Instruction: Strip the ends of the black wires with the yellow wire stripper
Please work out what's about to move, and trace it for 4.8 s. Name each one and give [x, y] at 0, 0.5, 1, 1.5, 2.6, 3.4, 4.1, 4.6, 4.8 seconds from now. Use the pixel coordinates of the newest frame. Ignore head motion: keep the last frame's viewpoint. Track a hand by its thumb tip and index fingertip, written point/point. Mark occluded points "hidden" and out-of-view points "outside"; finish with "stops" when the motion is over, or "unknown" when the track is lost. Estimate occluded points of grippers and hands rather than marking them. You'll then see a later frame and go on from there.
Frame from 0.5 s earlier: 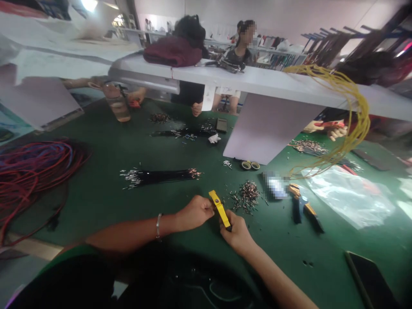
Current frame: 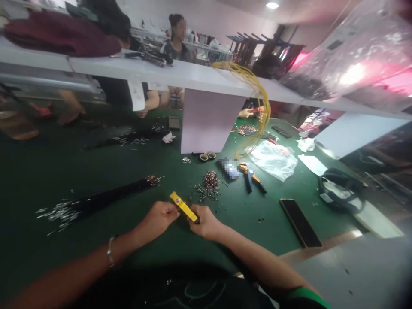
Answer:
left hand: [181, 213]/[177, 220] [183, 214]/[175, 222] [180, 215]/[180, 222] [181, 219]/[180, 227] [176, 225]/[175, 225] [176, 227]/[175, 226] [182, 223]/[176, 224] [179, 224]/[179, 224] [183, 222]/[181, 224]

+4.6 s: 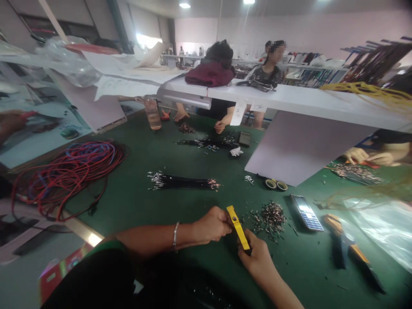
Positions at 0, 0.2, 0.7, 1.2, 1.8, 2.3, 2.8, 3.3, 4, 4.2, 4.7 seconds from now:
yellow wire stripper: [239, 230] [240, 230] [243, 232] [244, 229] [246, 230] [246, 229] [241, 233] [241, 228] [259, 223] [261, 224] [255, 225]
left hand: [232, 233]/[232, 233] [236, 234]/[234, 235] [235, 234]/[233, 234] [237, 232]/[234, 234] [237, 231]/[237, 233] [239, 229]/[237, 231] [239, 240]/[231, 241] [241, 233]/[231, 234] [242, 220]/[238, 222] stops
right hand: [241, 249]/[241, 248] [243, 250]/[241, 248] [243, 251]/[240, 248] [241, 252]/[240, 247] [246, 258]/[239, 245] [243, 253]/[238, 240] [247, 246]/[246, 239] [245, 247]/[247, 245] [254, 244]/[250, 233] [255, 246]/[250, 231] [251, 250]/[244, 234]

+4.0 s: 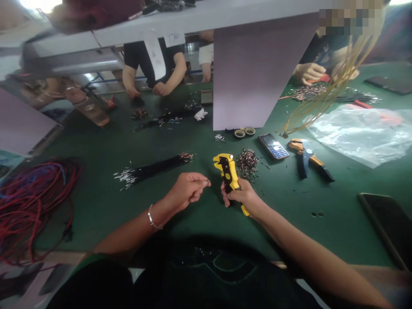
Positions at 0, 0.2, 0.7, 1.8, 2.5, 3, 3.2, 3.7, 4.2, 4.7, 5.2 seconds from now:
yellow wire stripper: [230, 178] [231, 177] [225, 181] [239, 172] [241, 172] [239, 174] [238, 176] [242, 172] [225, 186] [224, 187] [218, 194]
short thin black wire: [209, 183] [212, 183] [208, 183] [216, 192] [217, 194] [216, 202] [214, 205] [210, 195] [210, 187] [213, 190] hidden
left hand: [211, 182]/[211, 185] [211, 182]/[212, 184] [209, 181]/[210, 183] [216, 193]/[218, 198] [221, 194]/[216, 198] [222, 203]/[215, 201] [225, 201]/[221, 204] [215, 193]/[216, 194] [212, 187]/[211, 189] [213, 190]/[213, 194] [212, 197]/[207, 203]
right hand: [229, 197]/[224, 189] [229, 198]/[224, 188] [226, 203]/[218, 193] [231, 195]/[227, 180] [239, 199]/[231, 185] [240, 202]/[231, 189] [240, 205]/[231, 190] [235, 195]/[228, 180] [226, 208]/[219, 196] [223, 209]/[219, 202] [226, 207]/[220, 191]

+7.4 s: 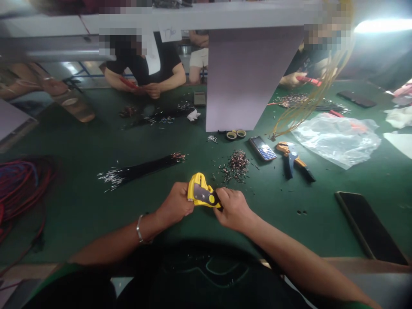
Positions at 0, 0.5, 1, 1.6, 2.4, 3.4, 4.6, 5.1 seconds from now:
yellow wire stripper: [205, 194] [204, 198] [212, 188] [218, 182] [221, 180] [206, 193] [210, 187] [206, 189]
left hand: [196, 204]/[194, 206] [207, 206]/[205, 205] [205, 193]/[205, 197] [204, 194]/[207, 180] [201, 191]/[206, 177] [196, 204]/[195, 207] [208, 192]/[205, 195] [201, 198]/[196, 198]

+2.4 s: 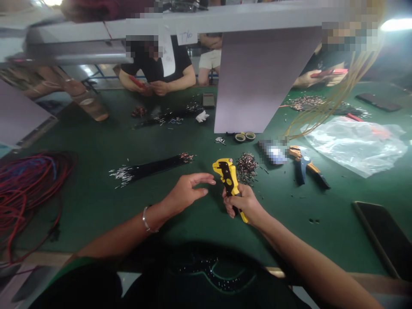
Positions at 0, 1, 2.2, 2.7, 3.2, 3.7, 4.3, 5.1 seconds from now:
yellow wire stripper: [229, 182] [214, 194] [218, 188] [214, 190] [216, 189] [218, 189] [236, 172] [234, 176]
left hand: [209, 192]/[214, 178] [204, 204]/[202, 207] [216, 193]/[213, 196] [208, 198]/[204, 199] [208, 195]/[201, 200] [210, 194]/[207, 202] [206, 193]/[207, 196] [208, 187]/[212, 185]
right hand: [227, 202]/[226, 196] [226, 206]/[225, 203] [222, 206]/[219, 203] [225, 202]/[224, 199] [225, 205]/[227, 202] [224, 207]/[219, 203] [236, 194]/[232, 188] [232, 190]/[230, 184]

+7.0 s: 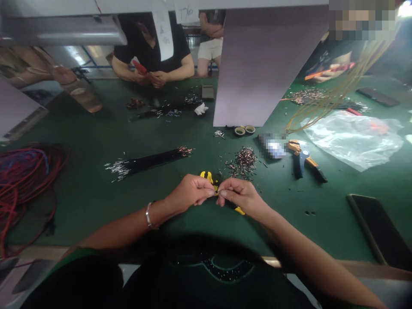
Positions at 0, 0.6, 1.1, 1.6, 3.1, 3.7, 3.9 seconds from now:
yellow wire stripper: [216, 186] [216, 186] [216, 186] [216, 184] [220, 178] [216, 183] [218, 187]
short thin black wire: [217, 193] [218, 193] [209, 181] [201, 170] [209, 180] [211, 184] hidden
left hand: [216, 192]/[214, 198] [215, 194]/[216, 197] [211, 184]/[211, 187] [202, 169]/[203, 175] [212, 179]/[210, 182] [211, 188]/[214, 190] [213, 193]/[214, 194]
right hand: [221, 193]/[221, 195] [221, 190]/[222, 195] [223, 185]/[222, 186] [224, 193]/[223, 182] [226, 202]/[218, 186] [223, 201]/[216, 189] [224, 202]/[218, 185]

